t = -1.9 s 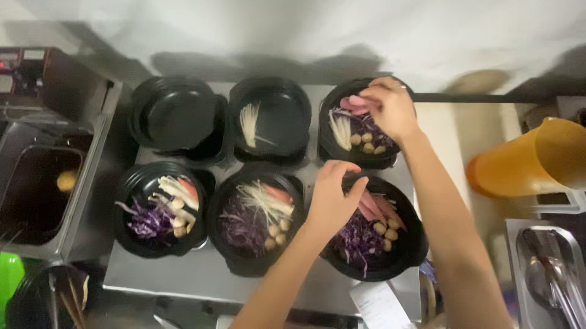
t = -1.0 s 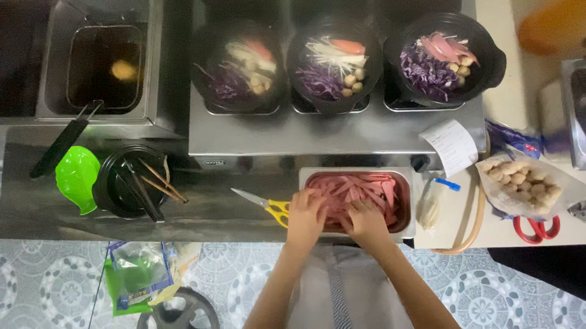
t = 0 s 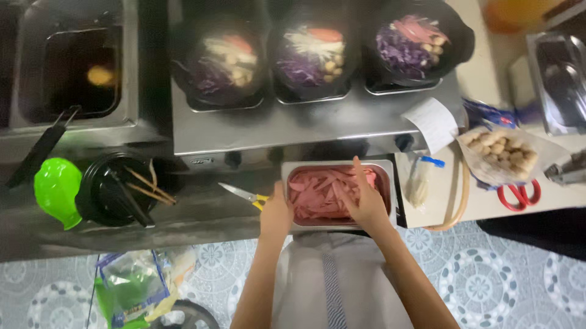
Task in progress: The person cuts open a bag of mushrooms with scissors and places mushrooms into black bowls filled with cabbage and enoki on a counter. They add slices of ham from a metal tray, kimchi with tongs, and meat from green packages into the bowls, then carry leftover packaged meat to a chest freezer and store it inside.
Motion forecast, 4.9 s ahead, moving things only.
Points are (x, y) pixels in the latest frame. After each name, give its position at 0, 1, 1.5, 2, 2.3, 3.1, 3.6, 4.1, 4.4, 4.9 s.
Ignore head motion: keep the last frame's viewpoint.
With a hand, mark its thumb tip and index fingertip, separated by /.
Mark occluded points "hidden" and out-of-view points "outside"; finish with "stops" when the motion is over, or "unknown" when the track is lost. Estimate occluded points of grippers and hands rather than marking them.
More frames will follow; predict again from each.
metal tongs: (572, 96) (572, 96) (572, 96) (572, 96) (572, 96) (572, 96) (572, 96) (553, 80) (577, 102) outside
steel pan lid: (559, 82) (559, 82) (559, 82) (559, 82) (559, 82) (559, 82) (559, 82) (559, 82) (526, 87) (479, 87)
clear enoki bag with blue strip: (420, 180) (409, 184) (409, 186) (402, 176) (408, 174) (425, 180) stops
left hand: (287, 200)/(280, 182) (427, 205)/(422, 193) (427, 213)/(418, 193) (398, 194)/(383, 174) (405, 188)/(394, 170) (338, 157)/(307, 125) (444, 185)/(430, 142) (526, 116)/(520, 110) (525, 100)/(528, 110) (464, 102)/(469, 104)
right hand: (342, 192)/(359, 158) (426, 214)/(425, 202) (445, 209)/(444, 192) (405, 168)/(421, 158) (412, 174)/(432, 155) (355, 158)/(391, 114) (518, 163)/(558, 146) (557, 109)/(572, 106) (572, 138)/(584, 131) outside

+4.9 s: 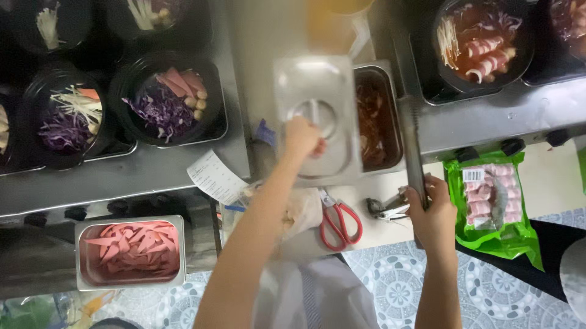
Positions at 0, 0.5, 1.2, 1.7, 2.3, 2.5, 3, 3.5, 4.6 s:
metal tongs: (413, 164) (393, 143) (385, 138) (379, 160) (395, 164) (374, 155) (223, 95) (263, 106) (370, 153)
steel pan lid: (315, 119) (291, 119) (299, 115) (299, 116) (295, 111) stops
clump of kimchi: hidden hidden hidden hidden (361, 97) (329, 98) (164, 75) (155, 92) (155, 92)
left hand: (316, 130)/(320, 132) (295, 125)/(296, 135) (329, 115)/(315, 122) (333, 132)/(320, 121) (317, 153)/(312, 143) (297, 158)/(293, 149) (233, 168)/(233, 162) (271, 169)/(271, 162) (317, 170)/(312, 156)
right hand: (410, 192)/(425, 181) (398, 169)/(411, 158) (395, 170)/(399, 159) (387, 182)/(394, 169) (404, 186)/(398, 182) (387, 181)/(381, 181) (250, 122)/(251, 103) (286, 144)/(291, 122) (386, 193)/(388, 177)

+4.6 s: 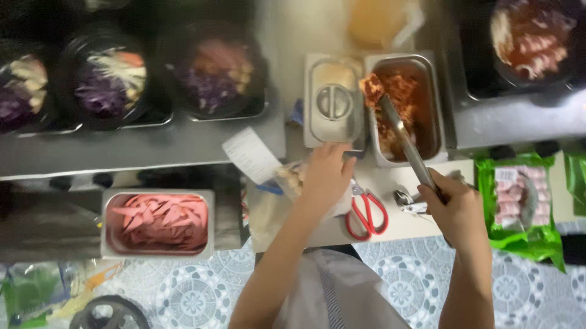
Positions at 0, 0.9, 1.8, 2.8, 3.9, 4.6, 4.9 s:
metal tongs: (409, 148) (346, 103) (421, 144) (437, 152) (420, 148) (402, 110) (282, 82)
clump of kimchi: (371, 89) (204, 62) stops
large clump of kimchi: hidden hidden hidden hidden (398, 99) (355, 63) (203, 41)
left hand: (352, 160)/(348, 147) (292, 155)/(291, 144) (383, 181)/(379, 167) (372, 191)/(369, 176) (376, 183)/(372, 175) (347, 157)/(342, 141) (276, 146)/(268, 129)
right hand: (421, 190)/(424, 174) (357, 147)/(372, 125) (434, 171)/(437, 167) (443, 183)/(450, 173) (429, 179)/(435, 166) (418, 156)/(420, 134) (305, 120)/(303, 102)

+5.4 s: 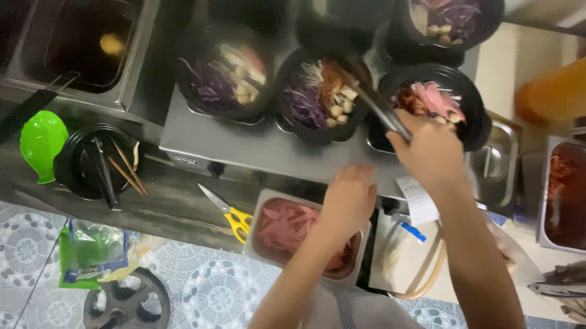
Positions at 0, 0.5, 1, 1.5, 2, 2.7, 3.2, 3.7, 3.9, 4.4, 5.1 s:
metal tongs: (375, 105) (367, 111) (388, 105) (383, 106) (382, 114) (294, 83) (260, 77) (470, 200) (560, 268) (547, 222) outside
large clump of kimchi: (331, 80) (331, 82) (337, 61) (333, 70) (331, 77) (231, 41) (213, 57) (226, 71) stops
left hand: (374, 186)/(371, 169) (381, 196)/(379, 178) (351, 180)/(349, 163) (325, 174)/(322, 156) (321, 171)/(317, 152) (287, 154)/(280, 139) (288, 154)/(282, 139) (422, 231)/(427, 216) (478, 272)/(482, 257) (513, 267)/(511, 247) (527, 248)/(523, 229)
right hand: (390, 136)/(396, 115) (387, 145)/(392, 130) (404, 150)/(410, 128) (396, 149)/(402, 130) (394, 151)/(398, 134) (315, 119)/(316, 100) (280, 106)/(286, 88) (464, 253)/(482, 235) (552, 306)/(565, 295) (550, 252)/(555, 249) outside

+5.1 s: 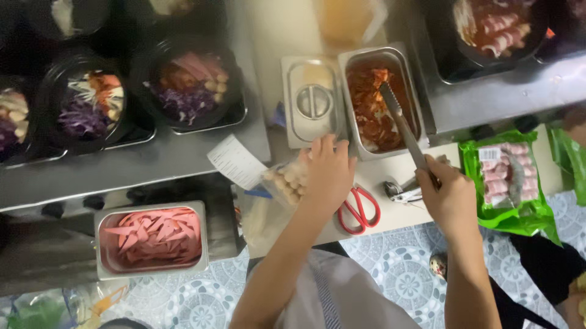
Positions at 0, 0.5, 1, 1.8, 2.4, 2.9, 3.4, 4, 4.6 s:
metal tongs: (406, 133) (203, 129) (36, 103) (168, 141) (411, 142) (402, 134) (369, 84) outside (358, 59)
clump of kimchi: (376, 80) (119, 90) outside outside stops
small clump of kimchi: hidden hidden hidden hidden hidden (379, 113) (316, 50) outside hidden
left hand: (353, 161)/(346, 145) (205, 162)/(191, 148) (112, 179)/(97, 168) (179, 190)/(171, 171) (355, 205)/(352, 188) (366, 186)/(361, 166) (308, 144)/(298, 124) (214, 83)/(201, 72) (308, 136)/(305, 114)
right hand: (420, 170)/(423, 155) (240, 164)/(238, 143) (71, 121)/(73, 109) (193, 188)/(201, 165) (425, 174)/(434, 174) (420, 156)/(421, 155) (392, 126)/(397, 103) (216, 15)/(221, 6) (374, 98)/(384, 83)

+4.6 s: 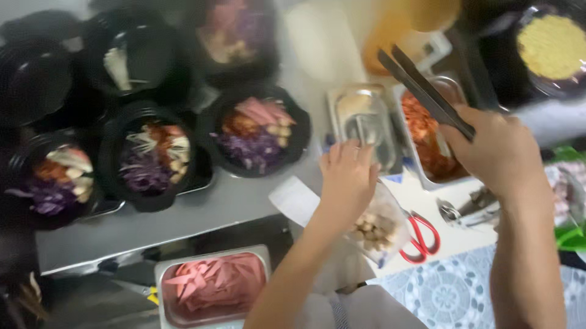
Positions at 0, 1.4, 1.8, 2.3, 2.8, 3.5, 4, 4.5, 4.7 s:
metal tongs: (428, 94) (342, 77) (245, 51) (381, 118) (449, 153) (476, 188) stops
small clump of kimchi: hidden (298, 35) (214, 33) (214, 33) (214, 33) hidden hidden hidden hidden
left hand: (374, 170)/(369, 149) (327, 138)/(311, 120) (267, 140)/(250, 125) (342, 189)/(332, 168) (448, 255)/(444, 234) (501, 263)/(501, 246) (525, 191)/(516, 175) (525, 172)/(517, 150) (540, 168)/(527, 155)
right hand: (447, 131)/(452, 115) (373, 121)/(376, 112) (267, 69)/(275, 63) (397, 155)/(405, 139) (431, 179)/(445, 163) (564, 232)/(575, 228) (553, 199)/(568, 185) (578, 194)/(576, 189) (582, 189)/(581, 186)

